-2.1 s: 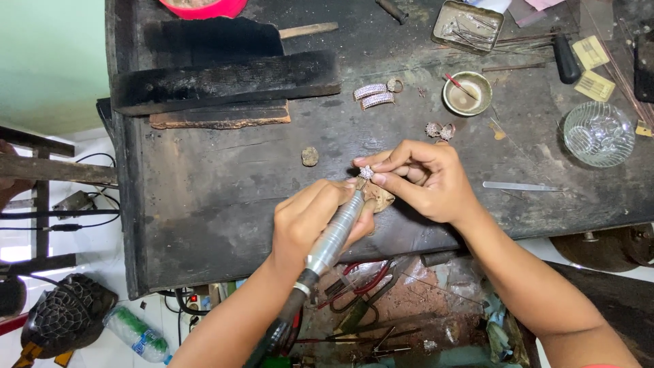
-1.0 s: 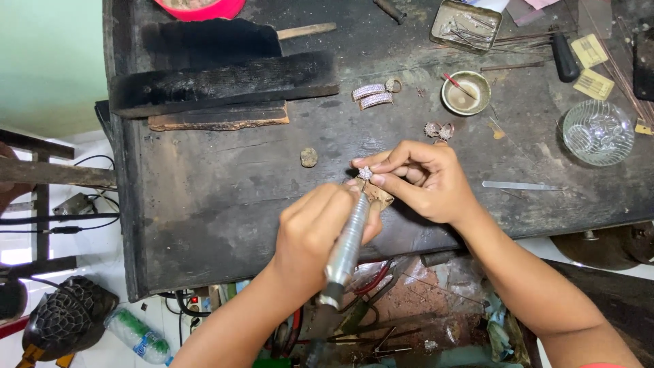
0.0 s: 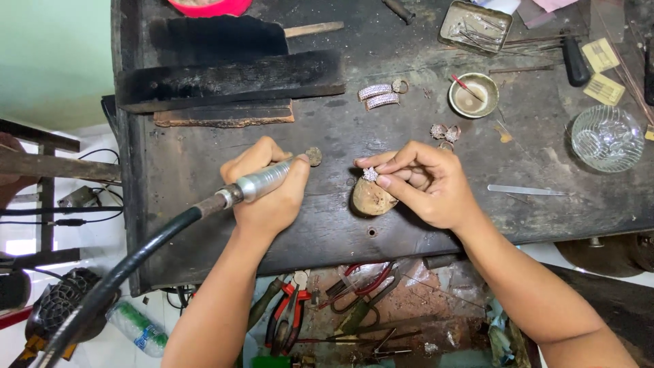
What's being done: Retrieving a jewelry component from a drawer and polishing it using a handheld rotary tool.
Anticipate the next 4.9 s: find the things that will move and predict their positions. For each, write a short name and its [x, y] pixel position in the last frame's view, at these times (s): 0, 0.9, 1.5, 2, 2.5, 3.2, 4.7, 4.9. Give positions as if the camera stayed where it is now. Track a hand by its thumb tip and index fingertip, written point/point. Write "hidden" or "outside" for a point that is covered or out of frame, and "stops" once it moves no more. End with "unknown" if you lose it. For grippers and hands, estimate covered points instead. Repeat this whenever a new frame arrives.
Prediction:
silver rotary tool handpiece: [262, 181] [278, 216] [313, 239] [314, 231] [317, 229] [316, 231] [330, 229] [338, 233]
left hand: [295, 154]/[286, 173] [314, 168]/[304, 188] [353, 204]/[339, 213] [358, 201]/[344, 201] [360, 200]/[344, 200] [361, 202]/[343, 202] [355, 196]/[348, 201] [358, 196]/[348, 207]
right hand: [381, 180]/[381, 172] [378, 174]/[373, 161] [380, 176]/[372, 158] [382, 176]/[374, 165] [378, 181]/[376, 167] [375, 182]/[373, 170] stops

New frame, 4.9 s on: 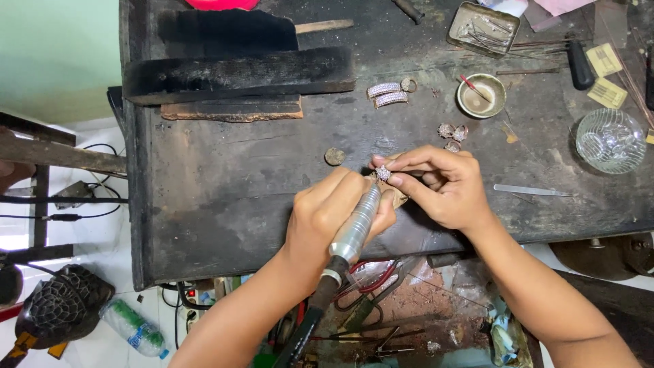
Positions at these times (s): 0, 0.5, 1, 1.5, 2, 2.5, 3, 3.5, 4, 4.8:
silver rotary tool handpiece: [356, 225] [327, 213] [315, 207] [314, 204] [327, 197] [352, 196] [352, 196] [317, 199] [310, 192] [317, 192]
left hand: [377, 188]/[366, 198] [375, 186]/[357, 186] [368, 183]/[351, 181] [365, 181]/[350, 182] [371, 177]/[354, 172] [387, 175]/[366, 188] [390, 179]/[368, 192] [371, 177]/[351, 185] [363, 174]/[347, 180] [368, 176]/[354, 179]

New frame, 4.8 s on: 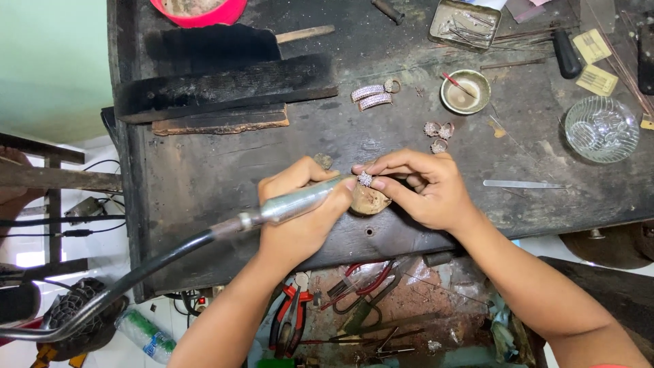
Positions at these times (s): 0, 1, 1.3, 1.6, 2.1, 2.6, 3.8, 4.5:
silver rotary tool handpiece: [299, 199] [293, 202] [297, 202] [308, 201] [329, 211] [307, 206] [288, 196] [294, 199]

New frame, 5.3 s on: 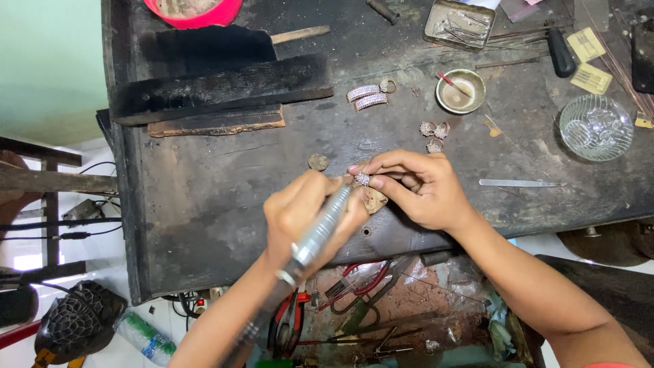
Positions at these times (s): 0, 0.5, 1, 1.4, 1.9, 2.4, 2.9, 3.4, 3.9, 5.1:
silver rotary tool handpiece: [322, 225] [333, 219] [308, 200] [331, 227] [292, 216] [309, 229] [301, 230] [286, 208] [290, 203] [307, 216]
left hand: [354, 192]/[340, 195] [358, 189]/[347, 193] [353, 176]/[333, 182] [352, 188]/[343, 197] [342, 183]/[325, 191] [350, 194]/[334, 206] [344, 192]/[332, 200] [333, 179]/[316, 189] [336, 176]/[322, 184] [346, 181]/[337, 185]
right hand: [365, 178]/[360, 171] [364, 177]/[359, 171] [365, 177]/[360, 170] [369, 178]/[363, 170] [371, 178]/[366, 168] [371, 179]/[368, 166] [367, 176]/[364, 157] [364, 181]/[367, 162] [358, 180]/[364, 169] [359, 181]/[366, 174]

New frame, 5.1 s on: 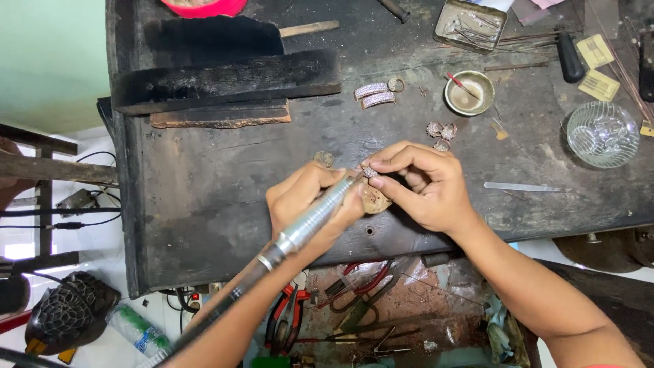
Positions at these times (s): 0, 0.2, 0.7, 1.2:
silver rotary tool handpiece: [315, 216] [330, 228] [321, 205] [329, 208]
left hand: [355, 181]/[347, 185] [361, 188]/[352, 191] [364, 172]/[347, 179] [369, 176]/[333, 200]

